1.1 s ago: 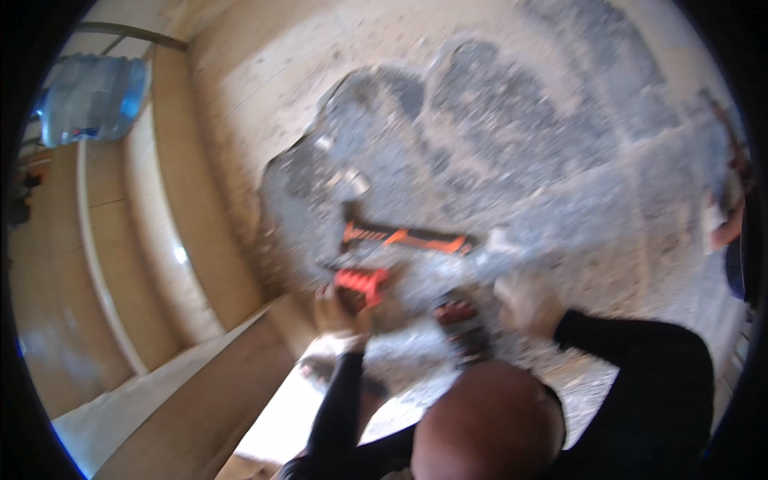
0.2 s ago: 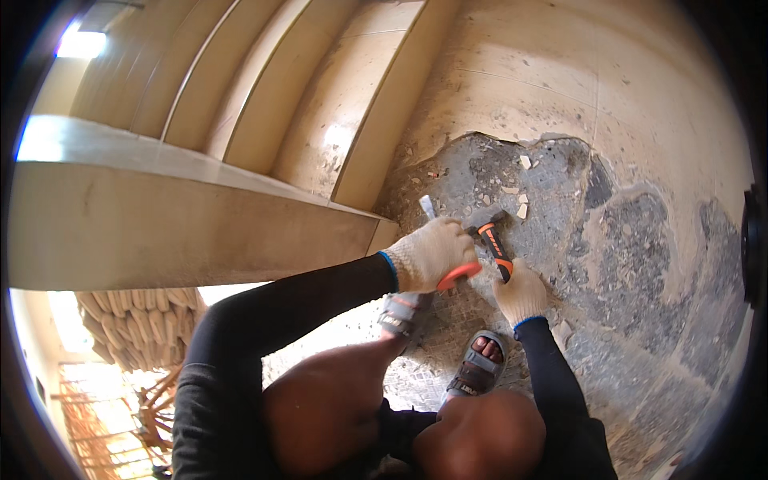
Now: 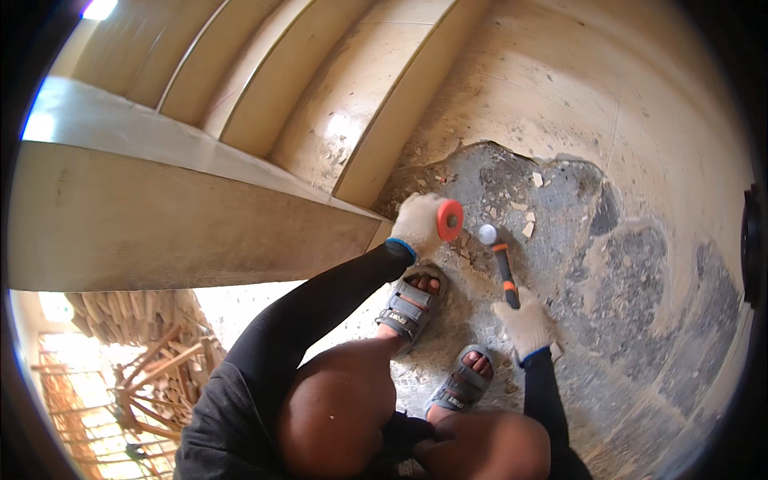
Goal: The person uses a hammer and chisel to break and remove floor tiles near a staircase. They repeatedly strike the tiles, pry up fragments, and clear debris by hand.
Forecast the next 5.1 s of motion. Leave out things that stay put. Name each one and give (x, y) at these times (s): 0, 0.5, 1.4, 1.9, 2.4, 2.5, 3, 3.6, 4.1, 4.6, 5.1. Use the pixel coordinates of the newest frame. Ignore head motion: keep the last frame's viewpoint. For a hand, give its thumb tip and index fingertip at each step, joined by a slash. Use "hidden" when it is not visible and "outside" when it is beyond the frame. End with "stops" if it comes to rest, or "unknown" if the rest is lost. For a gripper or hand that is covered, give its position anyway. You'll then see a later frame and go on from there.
sledgehammer with orange and black handle: (503, 264) (509, 246) (430, 198) (406, 206) (413, 189) (417, 187) (411, 192) (450, 212) (455, 217) (450, 188) (436, 162)
chisel with red hand guard: (437, 217) (422, 202) (391, 175) (358, 181) (355, 184) (355, 184) (364, 184) (363, 177) (364, 177) (365, 179) (377, 171)
left hand: (448, 229)/(448, 216) (428, 203)/(430, 190) (393, 195)/(391, 190) (347, 185)/(342, 183) (345, 192)/(340, 187) (349, 191)/(343, 189) (359, 188)/(354, 189) (352, 180)/(346, 174) (360, 179)/(350, 171) (356, 182)/(347, 175) (369, 174)/(358, 166)
right hand: (499, 305)/(511, 303) (495, 282)/(491, 278) (431, 230)/(443, 239) (415, 243)/(417, 253) (417, 226)/(429, 233) (414, 221)/(424, 225) (411, 223)/(425, 227) (443, 243)/(454, 246) (448, 248)/(453, 253) (438, 224)/(448, 230) (428, 204)/(441, 212)

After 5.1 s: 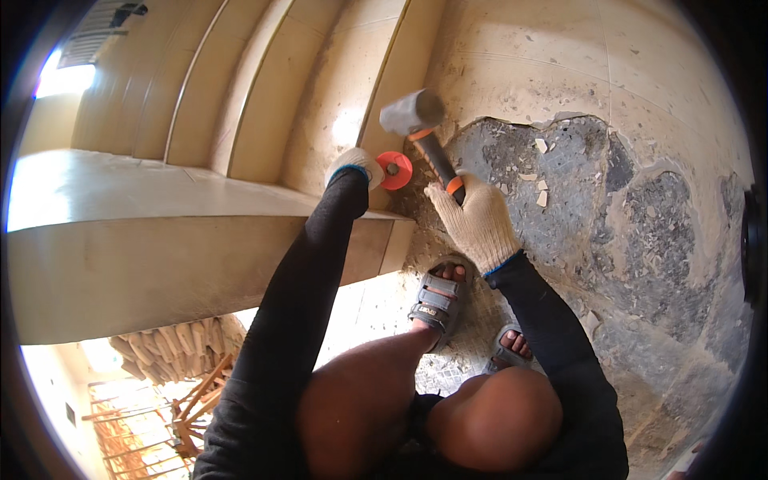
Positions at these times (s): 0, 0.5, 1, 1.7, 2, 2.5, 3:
sledgehammer with orange and black handle: (433, 151) (440, 138) (449, 142) (425, 172) (514, 67) (455, 110) (469, 186)
chisel with red hand guard: (384, 172) (387, 173) (387, 172) (390, 170) (390, 170) (391, 168) (420, 192)
left hand: (376, 176)/(365, 171) (376, 176)/(366, 172) (377, 177)/(368, 170) (381, 175)/(369, 168) (380, 173)/(369, 167) (381, 170)/(373, 166) (417, 208)/(418, 200)
right hand: (431, 195)/(448, 200) (428, 184)/(441, 182) (424, 181)/(439, 182) (435, 206)/(457, 203) (467, 113)/(464, 133) (450, 161)/(469, 169) (469, 219)/(483, 223)

